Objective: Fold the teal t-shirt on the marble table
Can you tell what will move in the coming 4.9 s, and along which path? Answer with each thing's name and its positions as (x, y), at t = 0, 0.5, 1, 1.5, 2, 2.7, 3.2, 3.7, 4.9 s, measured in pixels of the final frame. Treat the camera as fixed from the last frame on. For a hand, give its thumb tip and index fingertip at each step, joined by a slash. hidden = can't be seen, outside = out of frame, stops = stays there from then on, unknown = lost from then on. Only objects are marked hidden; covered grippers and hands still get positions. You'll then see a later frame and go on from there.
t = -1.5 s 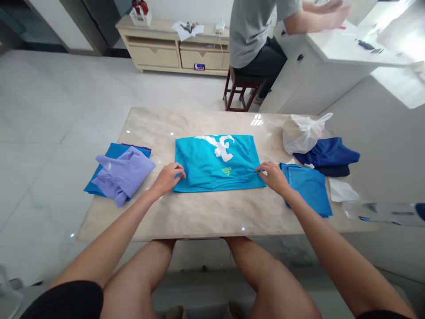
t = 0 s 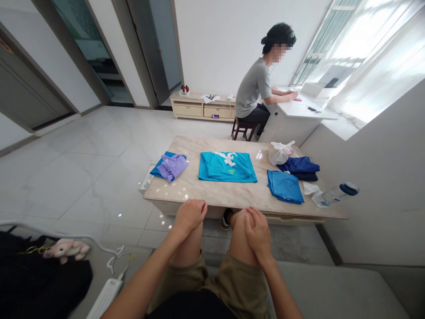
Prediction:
left hand: (205, 205)/(204, 211) (201, 207)/(201, 214) (201, 207)/(201, 213) (201, 206)/(200, 213) (201, 205)/(199, 211) (200, 204)/(199, 211) (199, 203)/(198, 209) (196, 203)/(196, 210) (196, 204)/(196, 210)

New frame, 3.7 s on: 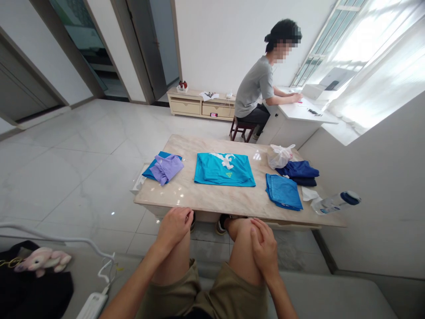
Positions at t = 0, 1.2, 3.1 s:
right hand: (254, 228)/(250, 221) (247, 227)/(245, 219) (225, 193)/(228, 191)

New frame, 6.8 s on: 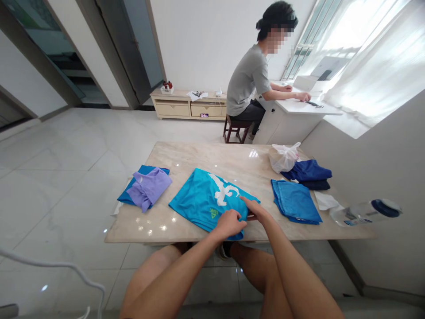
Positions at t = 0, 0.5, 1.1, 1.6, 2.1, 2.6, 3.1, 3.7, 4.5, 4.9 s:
teal t-shirt with white graphic: (211, 202) (219, 207) (210, 208) (210, 208) (210, 202) (221, 188) (226, 196) (213, 196) (216, 183) (220, 189)
left hand: (242, 223)/(240, 227) (241, 223)/(241, 217) (188, 213)/(186, 212) (200, 198)/(196, 200) (205, 190)/(200, 194) (190, 169)/(185, 170) (213, 178)/(214, 183) (209, 182)/(206, 184) (202, 173)/(205, 168) (215, 187)/(206, 179)
right hand: (240, 197)/(241, 204) (254, 182)/(257, 188) (209, 182)/(210, 188) (226, 201)/(230, 204) (222, 188)/(227, 195) (257, 172)/(252, 177) (253, 167)/(249, 174) (243, 179)/(243, 174) (246, 170)/(224, 184) (235, 180)/(237, 182)

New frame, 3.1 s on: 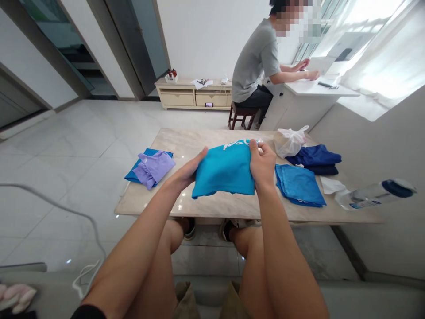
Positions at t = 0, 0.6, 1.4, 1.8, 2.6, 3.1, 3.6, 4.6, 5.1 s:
teal t-shirt with white graphic: (225, 170) (213, 172) (215, 157) (219, 165) (219, 165) (220, 165) (220, 167) (219, 169) (219, 172)
left hand: (213, 151)/(214, 158) (209, 157)/(206, 160) (200, 141)/(205, 140) (214, 159)/(206, 154) (202, 153)/(201, 158) (204, 154)/(201, 158) (203, 158)/(198, 161) stops
right hand: (253, 137)/(249, 148) (243, 153)/(243, 149) (245, 141)/(223, 159) (234, 154)/(238, 158) (239, 153)/(244, 164) (240, 154)/(243, 163) (239, 157)/(242, 162) (239, 161)/(243, 167) (238, 163)/(242, 169)

